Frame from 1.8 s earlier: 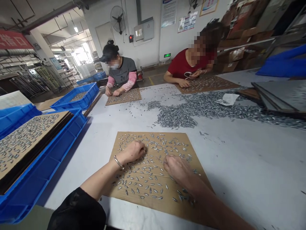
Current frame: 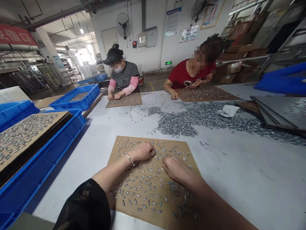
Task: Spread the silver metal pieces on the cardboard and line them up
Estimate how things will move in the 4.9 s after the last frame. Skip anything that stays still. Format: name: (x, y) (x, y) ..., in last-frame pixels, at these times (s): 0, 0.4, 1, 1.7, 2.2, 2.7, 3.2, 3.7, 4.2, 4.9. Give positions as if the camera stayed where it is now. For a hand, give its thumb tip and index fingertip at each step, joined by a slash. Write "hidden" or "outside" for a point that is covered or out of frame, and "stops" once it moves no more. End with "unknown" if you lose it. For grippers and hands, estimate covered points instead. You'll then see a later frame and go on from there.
small silver metal pieces: (152, 172) (150, 171) (152, 169) (150, 169) (150, 170) (147, 170) (147, 169) (141, 169) (139, 168) (138, 169)
left hand: (151, 153)/(151, 156) (144, 149)/(144, 153) (155, 156)/(153, 158) (150, 153)/(148, 155) (148, 155)/(147, 156) (136, 145)/(138, 148) (134, 146)/(135, 150) (128, 145)/(128, 149) (125, 144)/(126, 148) (125, 147)/(126, 151)

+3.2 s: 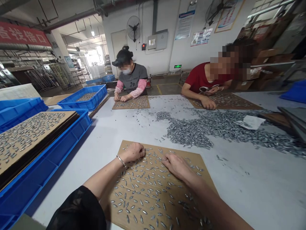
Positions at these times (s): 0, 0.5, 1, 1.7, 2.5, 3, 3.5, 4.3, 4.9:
small silver metal pieces: (154, 180) (148, 179) (146, 178) (145, 180) (145, 176) (148, 175) stops
left hand: (141, 153)/(142, 157) (134, 151)/(135, 155) (132, 150)/(132, 155) (131, 153)/(132, 157) (128, 148)/(129, 153) (142, 153)/(143, 157) (146, 156)/(146, 158) (147, 148)/(146, 151) (144, 148)/(145, 150)
right hand: (166, 160)/(166, 164) (152, 156)/(153, 160) (151, 154)/(152, 158) (148, 160)/(150, 165) (153, 153)/(152, 155) (153, 149)/(153, 151) (152, 148)/(153, 150) (154, 143)/(153, 146) (153, 147)/(152, 149)

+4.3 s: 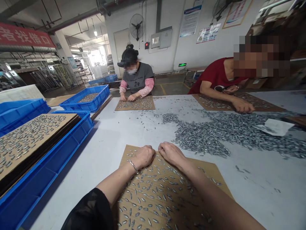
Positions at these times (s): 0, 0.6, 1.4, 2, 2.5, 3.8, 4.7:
left hand: (153, 155)/(152, 158) (150, 155)/(151, 157) (149, 154)/(149, 156) (151, 155)/(150, 157) (150, 155)/(150, 156) (139, 153)/(139, 157) (157, 157)/(157, 160)
right hand: (161, 149)/(160, 152) (160, 154)/(159, 156) (159, 152)/(158, 154) (171, 158)/(171, 163) unknown

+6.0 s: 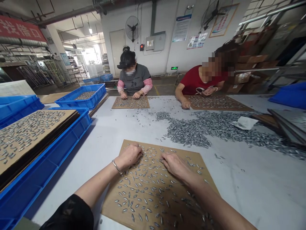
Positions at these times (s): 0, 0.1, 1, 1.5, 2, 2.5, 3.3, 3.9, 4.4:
small silver metal pieces: (153, 179) (153, 178) (159, 179) (160, 181) (157, 179) (154, 178) (159, 182) (166, 181) (164, 183)
left hand: (139, 153)/(140, 157) (142, 154)/(142, 158) (155, 166)/(155, 168) (159, 167)/(159, 169) (146, 163)/(148, 167) (134, 165)/(134, 170) (123, 186)/(123, 194) (150, 198)/(150, 205) (157, 197)/(159, 204)
right hand: (164, 160)/(164, 164) (165, 159)/(165, 163) (182, 174)/(177, 177) (183, 178)/(179, 182) (170, 176)/(168, 182) (165, 180)/(166, 187) outside (216, 229)/(209, 229) (192, 203)/(189, 210)

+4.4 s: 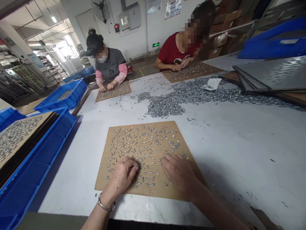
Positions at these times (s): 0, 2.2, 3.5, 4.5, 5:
left hand: (136, 166)/(138, 171) (132, 157)/(135, 161) (136, 157)/(137, 161) (134, 156)/(136, 159) (137, 148)/(137, 153)
right hand: (166, 163)/(165, 169) (175, 174)/(168, 177) (152, 158)/(152, 163) (161, 157)/(162, 164) (165, 149)/(166, 155)

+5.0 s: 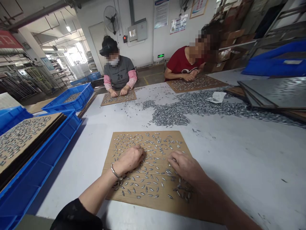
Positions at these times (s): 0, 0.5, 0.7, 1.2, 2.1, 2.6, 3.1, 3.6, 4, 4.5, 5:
left hand: (142, 155)/(141, 160) (157, 155)/(156, 157) (157, 155)/(156, 157) (156, 155)/(156, 157) (142, 146)/(142, 149) (153, 149)/(153, 152) (156, 148)/(157, 150) (158, 149)/(157, 151) (156, 156)/(156, 158) (148, 146)/(149, 149) (122, 143)/(123, 147)
right hand: (170, 159)/(171, 165) (163, 159)/(165, 166) (164, 162)/(166, 168) (164, 162)/(165, 169) (170, 164)/(170, 170) (166, 151)/(166, 156) (166, 149)/(166, 154) (165, 147)/(166, 153) (165, 152)/(166, 155) (161, 150)/(163, 155) (170, 154)/(173, 161)

